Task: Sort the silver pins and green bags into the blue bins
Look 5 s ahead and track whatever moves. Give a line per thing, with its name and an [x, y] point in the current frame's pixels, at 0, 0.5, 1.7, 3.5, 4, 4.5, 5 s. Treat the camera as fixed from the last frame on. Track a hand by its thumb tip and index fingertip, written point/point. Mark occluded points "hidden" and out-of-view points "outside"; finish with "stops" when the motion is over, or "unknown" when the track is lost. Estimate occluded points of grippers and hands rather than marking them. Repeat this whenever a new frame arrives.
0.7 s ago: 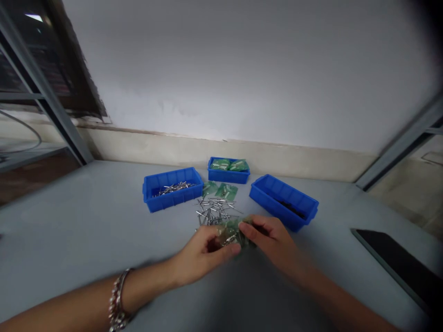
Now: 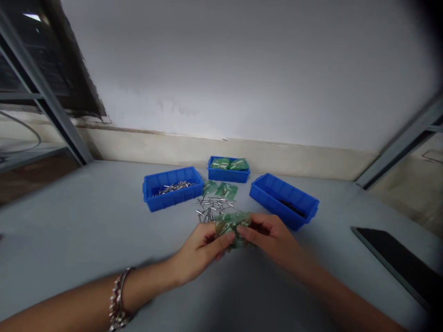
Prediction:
green plastic bag of pins: [233, 229] [238, 221] [232, 223] [237, 164] stops
left hand: [235, 235]/[227, 253] [237, 237]/[233, 256] [229, 221]/[224, 236] [232, 256]/[230, 261] stops
right hand: [238, 227]/[237, 238] [242, 223]/[244, 235] [239, 225]/[246, 241] [239, 158]/[245, 161] [215, 182]/[218, 173] [216, 184]/[217, 182] [218, 189]/[219, 186]

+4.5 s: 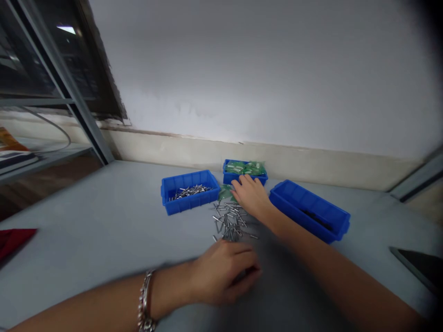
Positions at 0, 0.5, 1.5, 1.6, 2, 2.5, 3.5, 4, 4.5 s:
green plastic bag of pins: hidden hidden [244, 196] [243, 196] [244, 195] [255, 221] [253, 253] [252, 247] [256, 249]
left hand: [257, 275]/[257, 280] [256, 275]/[256, 282] [257, 273]/[258, 281] [256, 274]/[257, 281] [257, 274]/[258, 282] [246, 238]/[246, 226] [256, 246]/[249, 254] [252, 237]/[246, 247] [255, 240]/[248, 252]
right hand: [233, 190]/[234, 187] [235, 194]/[235, 191] [246, 202]/[238, 195] [247, 202]/[237, 195] [248, 198]/[241, 198] [269, 218]/[263, 213] [260, 245]/[256, 241] [254, 238]/[253, 247] [252, 251]/[253, 256]

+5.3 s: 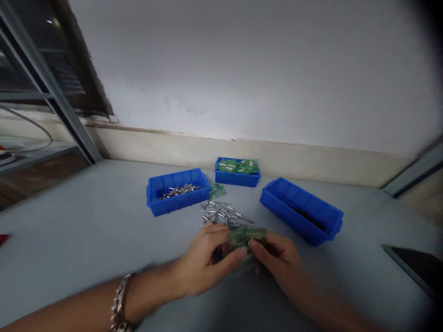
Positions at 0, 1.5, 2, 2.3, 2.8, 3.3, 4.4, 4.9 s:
left hand: [245, 251]/[237, 262] [241, 236]/[232, 261] [238, 233]/[229, 249] [237, 236]/[231, 249] [239, 230]/[229, 244] [241, 240]/[236, 253] [243, 249]/[234, 261] [241, 250]/[235, 261]
right hand: [248, 240]/[249, 258] [262, 250]/[243, 236] [251, 243]/[247, 227] [253, 234]/[252, 246] [247, 246]/[251, 260] [248, 249]/[248, 262] [247, 249]/[251, 268] [247, 249]/[254, 266]

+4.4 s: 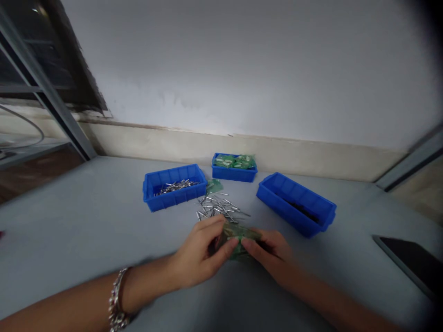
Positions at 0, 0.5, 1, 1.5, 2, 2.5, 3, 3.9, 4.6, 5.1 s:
green plastic bag of pins: [241, 240] [241, 239] [240, 236] [243, 232] [242, 230] [245, 226] [240, 239] [239, 230] [242, 237] [241, 233]
left hand: [238, 240]/[230, 252] [237, 240]/[231, 252] [234, 235]/[227, 247] [236, 234]/[228, 247] [235, 233]/[229, 244] [231, 231]/[226, 232] [225, 221]/[221, 251] [233, 228]/[222, 244] [237, 238]/[234, 248] [237, 234]/[236, 243]
right hand: [242, 240]/[247, 258] [243, 241]/[250, 256] [241, 241]/[242, 249] [243, 239]/[240, 246] [241, 240]/[248, 254] [246, 234]/[252, 253] [252, 241]/[234, 227] [244, 239]/[242, 245] [244, 237]/[245, 251] [244, 238]/[245, 249]

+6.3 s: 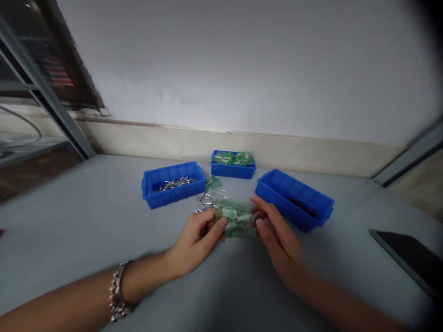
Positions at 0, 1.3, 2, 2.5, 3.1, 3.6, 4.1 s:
green plastic bag of pins: [236, 219] [249, 151] [244, 156] stops
left hand: [227, 219]/[224, 237] [231, 232]/[231, 243] [231, 238]/[232, 246] [233, 240]/[233, 247] [234, 242]/[234, 248] [232, 243]/[232, 249] [230, 246]/[233, 252]
right hand: [258, 222]/[250, 201] [251, 148]/[250, 156] [242, 156]/[249, 153] [217, 169]/[221, 165] [216, 186]/[219, 176] [207, 189]/[210, 184] [210, 190]/[207, 186]

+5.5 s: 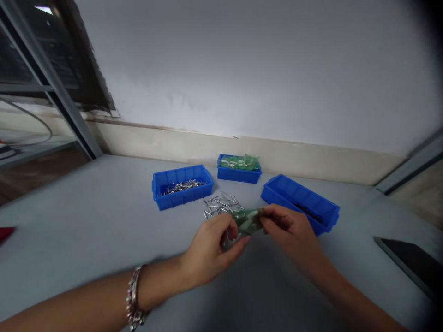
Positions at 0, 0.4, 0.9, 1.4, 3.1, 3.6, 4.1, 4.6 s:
green plastic bag of pins: [248, 220] [247, 228] [251, 231] [253, 232] [252, 233] [248, 226] [251, 234] [247, 233]
left hand: [245, 239]/[232, 241] [243, 232]/[232, 241] [247, 237]/[236, 249] [249, 240]/[238, 254] [244, 221]/[236, 238] [237, 216]/[231, 231] [246, 228]/[238, 242] [244, 227]/[241, 239]
right hand: [262, 220]/[256, 221] [260, 226]/[253, 225] [251, 232]/[246, 234] [253, 230]/[248, 232] [262, 235]/[244, 226] [258, 223]/[254, 242] [249, 242]/[256, 256] unknown

